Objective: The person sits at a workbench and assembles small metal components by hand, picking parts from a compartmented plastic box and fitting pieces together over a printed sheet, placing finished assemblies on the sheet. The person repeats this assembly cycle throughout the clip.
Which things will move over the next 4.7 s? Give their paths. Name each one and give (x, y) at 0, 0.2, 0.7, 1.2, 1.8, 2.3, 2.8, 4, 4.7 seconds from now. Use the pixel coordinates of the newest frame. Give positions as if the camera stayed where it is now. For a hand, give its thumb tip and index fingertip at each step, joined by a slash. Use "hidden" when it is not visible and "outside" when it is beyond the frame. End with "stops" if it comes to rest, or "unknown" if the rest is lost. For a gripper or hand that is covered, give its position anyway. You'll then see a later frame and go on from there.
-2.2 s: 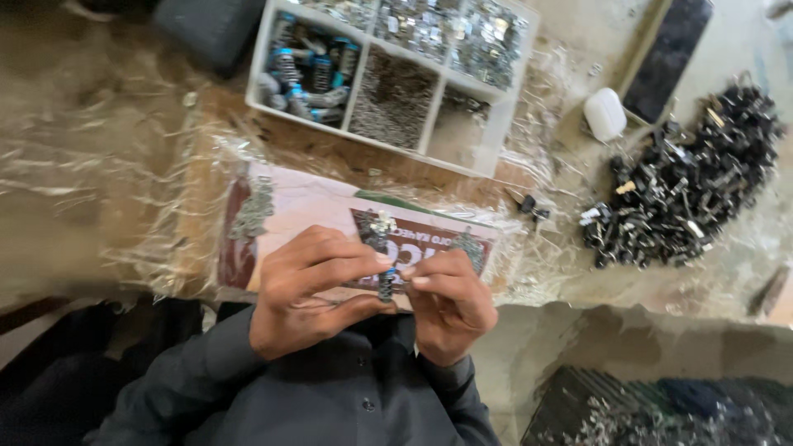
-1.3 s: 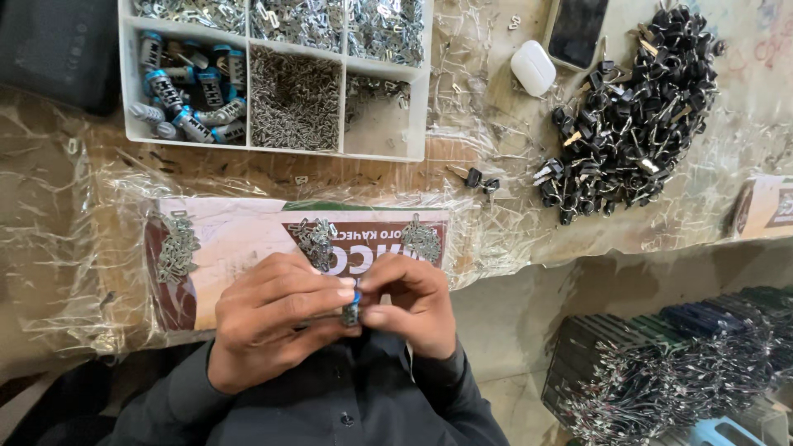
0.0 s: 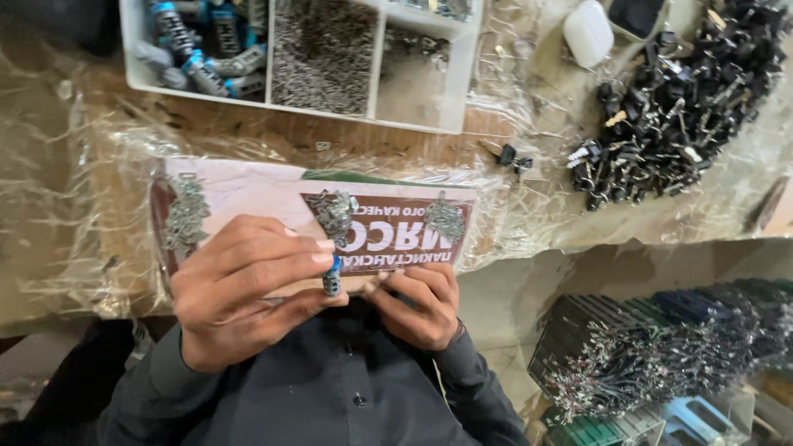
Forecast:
grey lock cylinder with blue cap: (332, 276) (349, 283) (351, 288) (374, 299) (362, 281) (370, 280) hidden (367, 276) (391, 293)
left hand: (336, 294)/(319, 254) (355, 303)/(343, 261) (356, 308)/(344, 268) (371, 319)/(373, 281) (362, 303)/(353, 262) (357, 292)/(361, 262) (358, 282)/(370, 258) (366, 294)/(365, 262) (388, 312)/(390, 277)
right hand: (373, 293)/(371, 286) (368, 291)/(381, 277) (374, 298)/(368, 289) (421, 294)/(415, 287) (382, 292)/(378, 285) (383, 285)/(393, 279) (379, 273)/(387, 266) (380, 277)/(431, 228) (410, 297)/(422, 279)

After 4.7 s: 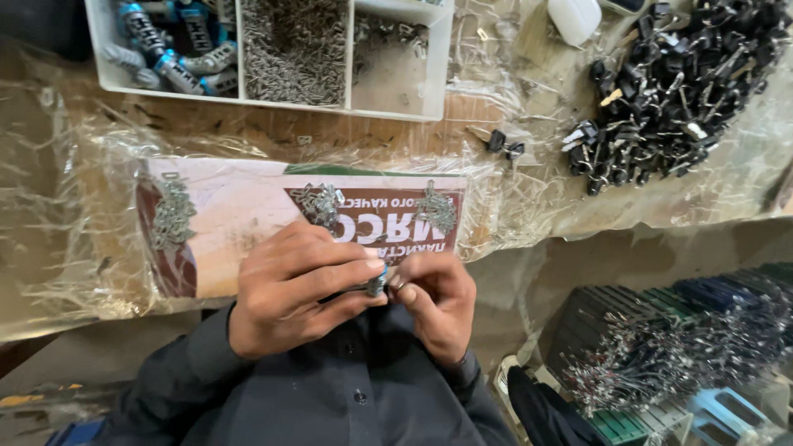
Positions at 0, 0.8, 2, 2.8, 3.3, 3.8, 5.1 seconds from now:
grey lock cylinder with blue cap: (377, 281) (360, 274) (345, 271) (371, 276) (364, 275) (366, 273) (328, 266)
left hand: (376, 301)/(373, 264) (361, 296)/(355, 256) (348, 291)/(340, 255) (364, 294)/(366, 258) (361, 297)/(358, 255) (358, 289)/(363, 256) (335, 291)/(315, 242)
right hand: (403, 287)/(414, 268) (396, 275)/(402, 267) (379, 273)/(405, 239) (393, 273)/(404, 271) (378, 277)/(392, 274) (377, 281)/(379, 279) (366, 288)/(379, 284)

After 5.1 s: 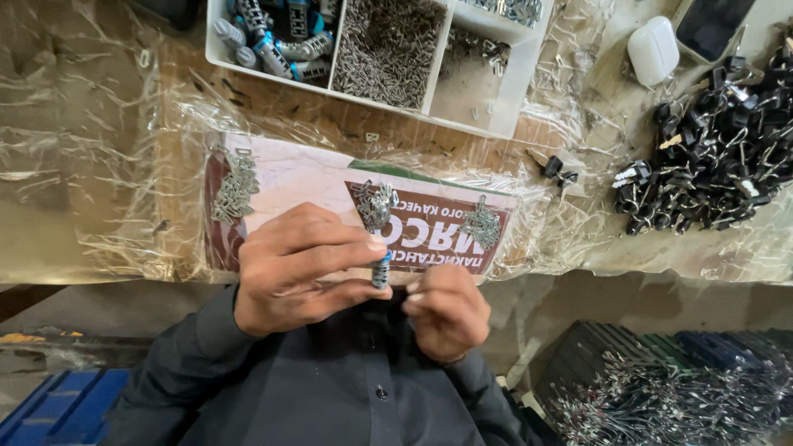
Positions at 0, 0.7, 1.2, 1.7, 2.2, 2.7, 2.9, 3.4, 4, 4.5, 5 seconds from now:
grey lock cylinder with blue cap: (380, 269) (374, 274) (389, 279) (368, 279) (380, 288) (399, 274) (406, 269) (419, 262) (417, 268) hidden hidden
pair of black-headed keys: (556, 171) (556, 171) (556, 171) (556, 171) (556, 171) (556, 171) (556, 171) (562, 242) (435, 261) hidden hidden
left hand: (381, 294)/(375, 244) (376, 295)/(367, 249) (380, 304)/(384, 257) (361, 310)/(353, 264) (376, 308)/(367, 266) (389, 299)/(399, 272) (379, 278)/(398, 266) (399, 269)/(414, 247) (399, 278)/(411, 258) (362, 269)/(360, 256) (325, 229)/(313, 216)
right hand: (400, 293)/(415, 292) (391, 294)/(387, 288) (417, 293)/(414, 278) (444, 260)/(456, 253) (403, 292)/(404, 281) (409, 285)/(418, 258) (503, 217)/(525, 208) (556, 239)/(581, 227) (435, 268)/(448, 249) (476, 242)/(460, 211) (601, 140)/(608, 121)

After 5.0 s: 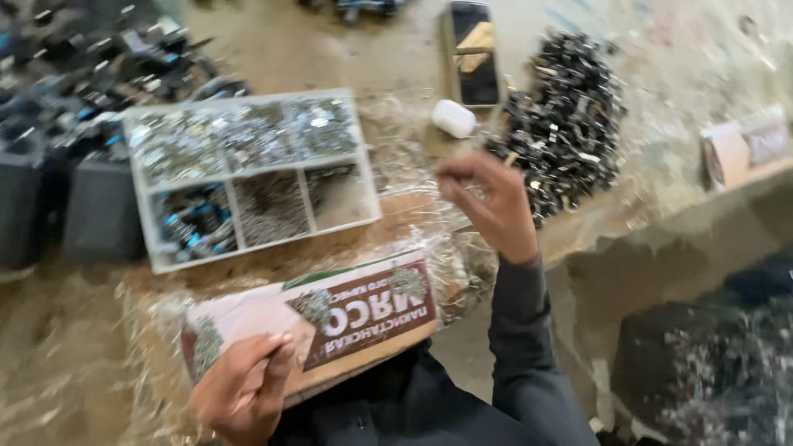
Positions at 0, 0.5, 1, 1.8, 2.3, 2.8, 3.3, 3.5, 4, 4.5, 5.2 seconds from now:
pair of black-headed keys: hidden (524, 88) (490, 212) (431, 227) (431, 227) (431, 227) hidden hidden hidden hidden hidden
grey lock cylinder with blue cap: hidden hidden hidden hidden (276, 238) (256, 212) (238, 190) (240, 187) (244, 192) stops
left hand: (286, 340)/(272, 335) (282, 338)/(269, 331) outside/(449, 422) (180, 210)/(177, 212) (266, 268)/(289, 234) (286, 242)/(268, 198) (251, 208)/(218, 175) (254, 205)/(218, 175) stops
right hand: (442, 187)/(442, 174) (511, 93)/(522, 86) (501, 197)/(491, 183) (449, 233)/(447, 219) (337, 247)/(336, 212) (297, 217)/(301, 206) (269, 168)/(276, 163) (274, 170)/(281, 169) (274, 186)/(271, 181) (275, 181)/(271, 166) (271, 175)/(266, 175)

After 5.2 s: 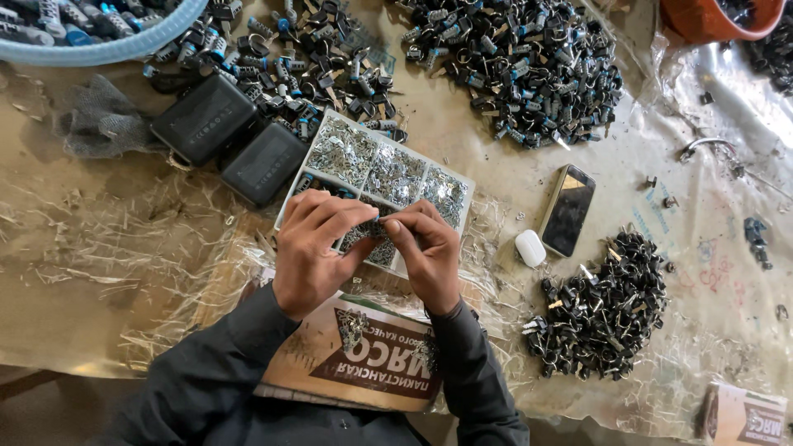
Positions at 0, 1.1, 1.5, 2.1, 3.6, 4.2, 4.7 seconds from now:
right hand: (390, 225)/(384, 222) (397, 230)/(399, 221) (397, 228)/(408, 220) (392, 227)/(399, 213) (390, 229)/(391, 231) (398, 233)/(405, 213) (400, 236)/(408, 219)

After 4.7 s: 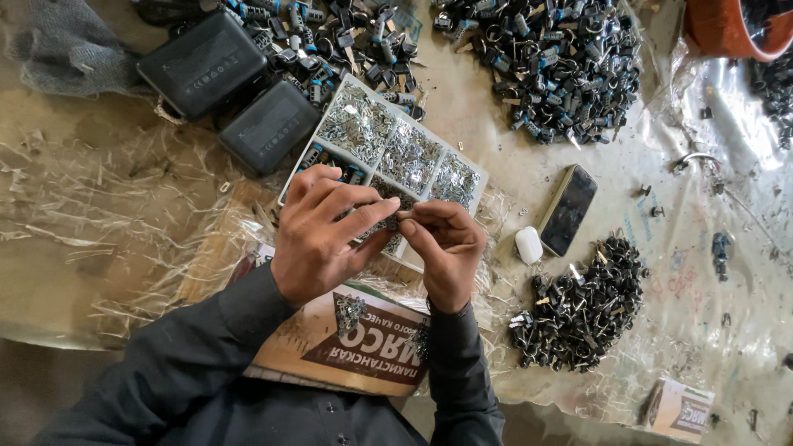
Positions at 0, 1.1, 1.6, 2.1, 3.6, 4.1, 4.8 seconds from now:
grey lock cylinder with blue cap: (390, 221) (387, 224) (381, 224) (384, 216) (403, 402) (345, 373) (383, 391)
left hand: (386, 229)/(393, 201) (379, 239)/(377, 211) (377, 240)/(374, 211) (380, 229)/(382, 199) (382, 406)/(402, 394) (343, 388)/(342, 361) (368, 403)/(389, 375)
right hand: (409, 225)/(420, 208) (388, 214)/(391, 204) (380, 220)/(385, 212) (401, 217)/(402, 219) (425, 404)/(418, 392) (348, 402)/(404, 366) (387, 392)/(406, 395)

